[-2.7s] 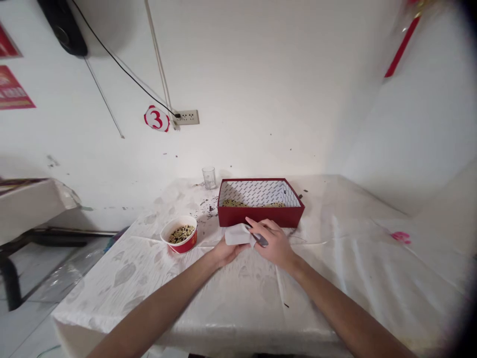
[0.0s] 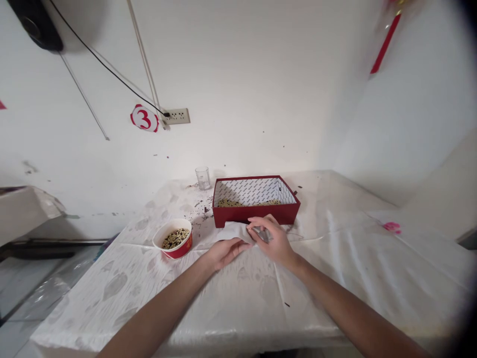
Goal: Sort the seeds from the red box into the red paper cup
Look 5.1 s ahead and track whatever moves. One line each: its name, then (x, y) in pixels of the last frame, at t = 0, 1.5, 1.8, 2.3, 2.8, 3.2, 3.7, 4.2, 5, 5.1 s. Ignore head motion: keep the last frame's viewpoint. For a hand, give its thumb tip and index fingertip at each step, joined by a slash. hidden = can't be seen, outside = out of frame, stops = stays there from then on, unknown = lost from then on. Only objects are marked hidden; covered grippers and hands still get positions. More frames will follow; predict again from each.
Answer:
right hand: (253, 231)/(248, 220) (254, 229)/(248, 219) (257, 226)/(252, 219) (250, 231)/(247, 228) (251, 232)/(247, 230) (250, 233)/(245, 230) (250, 234)/(245, 231) (252, 234)/(246, 235) (249, 240)/(243, 240) (248, 240)/(243, 238)

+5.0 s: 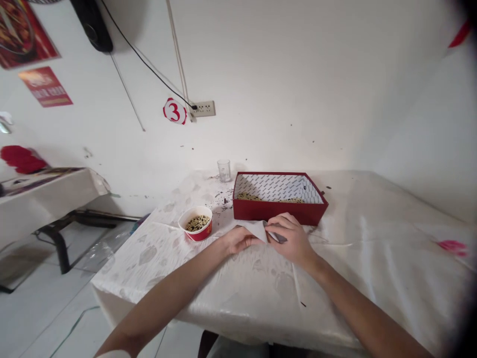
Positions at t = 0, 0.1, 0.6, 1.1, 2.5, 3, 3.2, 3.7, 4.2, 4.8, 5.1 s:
white paper tissue: (253, 229) (252, 231) (253, 230) (253, 232) (264, 234) (263, 233) (261, 233) (260, 230) (261, 226) (254, 222) (255, 224)
left hand: (261, 234)/(265, 229) (261, 233)/(264, 228) (264, 234)/(269, 232) (263, 234)/(266, 229) (263, 232)/(268, 229) (256, 221)/(262, 217) (256, 224)/(261, 221) (256, 221)/(262, 220) (261, 227)/(261, 222) (263, 229)/(263, 224) (266, 230)/(264, 227)
right hand: (268, 234)/(262, 233) (267, 234)/(262, 232) (270, 231)/(265, 231) (265, 237)/(262, 233) (283, 197)/(282, 195) (284, 211)/(284, 210) (284, 210)/(283, 209) (280, 204)/(279, 203) (283, 195)/(280, 194) (274, 226)/(269, 221) (273, 227)/(268, 222)

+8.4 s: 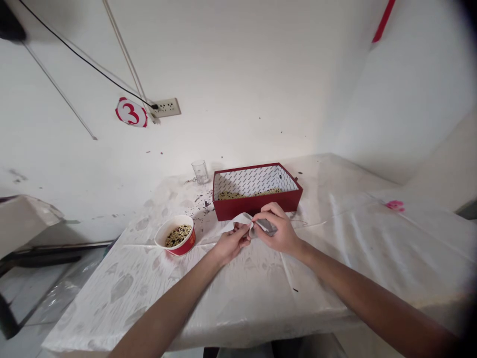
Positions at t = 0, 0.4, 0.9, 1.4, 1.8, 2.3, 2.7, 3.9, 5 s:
white paper tissue: (239, 221) (240, 219) (241, 220) (240, 221) (241, 223) (240, 221) (240, 221) (239, 235) (240, 222)
left hand: (250, 225)/(247, 231) (249, 223)/(247, 231) (251, 229)/(251, 229) (250, 226)/(251, 228) (250, 230)/(250, 230) (250, 225)/(247, 234) (250, 227)/(248, 233) (236, 215)/(238, 214) (239, 221)/(237, 221)
right hand: (258, 225)/(253, 220) (254, 222)/(252, 219) (255, 223)/(253, 220) (256, 223)/(251, 220) (256, 225)/(250, 222) (255, 226)/(250, 223) (256, 226)/(250, 224) (194, 206)/(191, 206) (266, 205)/(266, 205)

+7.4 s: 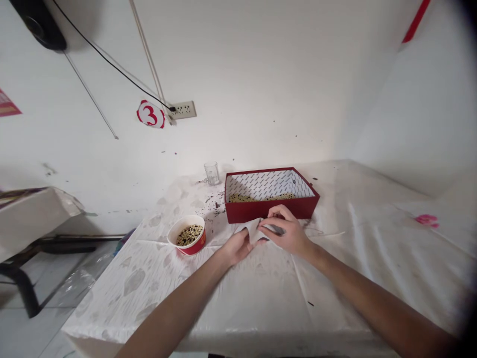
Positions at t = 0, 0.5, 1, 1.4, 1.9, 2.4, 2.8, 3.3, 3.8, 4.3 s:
right hand: (264, 227)/(260, 224) (267, 228)/(260, 225) (266, 227)/(261, 226) (266, 227)/(264, 231) (269, 227)/(267, 233) (267, 229)/(263, 231) (266, 226)/(262, 226) stops

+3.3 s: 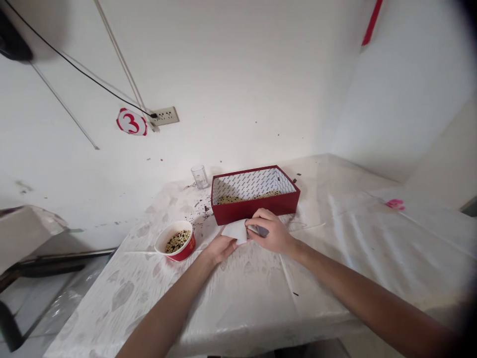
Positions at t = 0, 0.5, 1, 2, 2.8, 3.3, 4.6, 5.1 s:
left hand: (244, 232)/(243, 221) (245, 231)/(244, 218) (244, 232)/(244, 222) (238, 223)/(243, 221) (235, 230)/(241, 223) (234, 230)/(238, 233) (245, 230)/(242, 217) (247, 231)/(251, 222)
right hand: (251, 229)/(246, 227) (251, 228)/(247, 227) (251, 228)/(246, 226) (193, 210)/(196, 211) (269, 200)/(270, 196) (276, 207)/(276, 206) (248, 212)/(247, 212) (250, 225)/(246, 223)

